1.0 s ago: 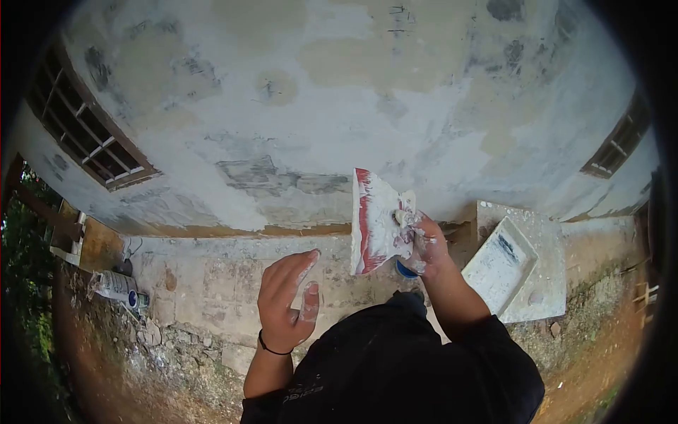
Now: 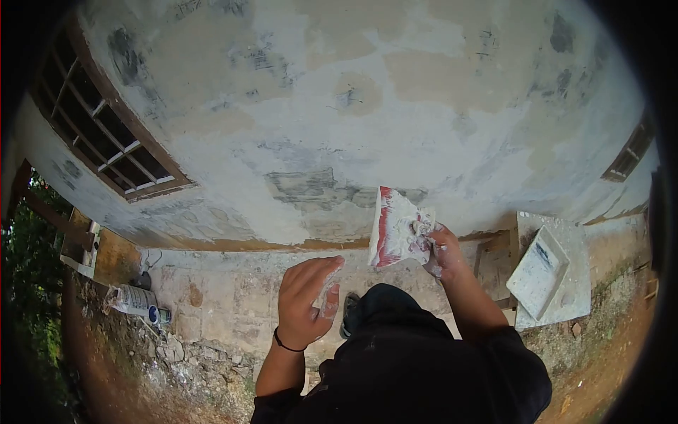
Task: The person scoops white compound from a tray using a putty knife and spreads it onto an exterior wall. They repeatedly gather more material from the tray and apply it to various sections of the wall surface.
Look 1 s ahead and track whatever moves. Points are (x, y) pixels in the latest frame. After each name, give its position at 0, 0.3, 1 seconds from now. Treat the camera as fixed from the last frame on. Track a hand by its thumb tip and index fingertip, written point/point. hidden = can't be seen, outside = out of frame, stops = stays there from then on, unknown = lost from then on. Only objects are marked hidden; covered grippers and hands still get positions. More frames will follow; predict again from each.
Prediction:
wide red putty knife covered in white compound: (398, 228) (321, 185) (288, 164)
left hand: (335, 285)/(339, 262) (285, 217)/(290, 192) (221, 185)/(231, 178)
right hand: (424, 233)/(413, 217) (339, 189)/(334, 183) (277, 173)/(284, 165)

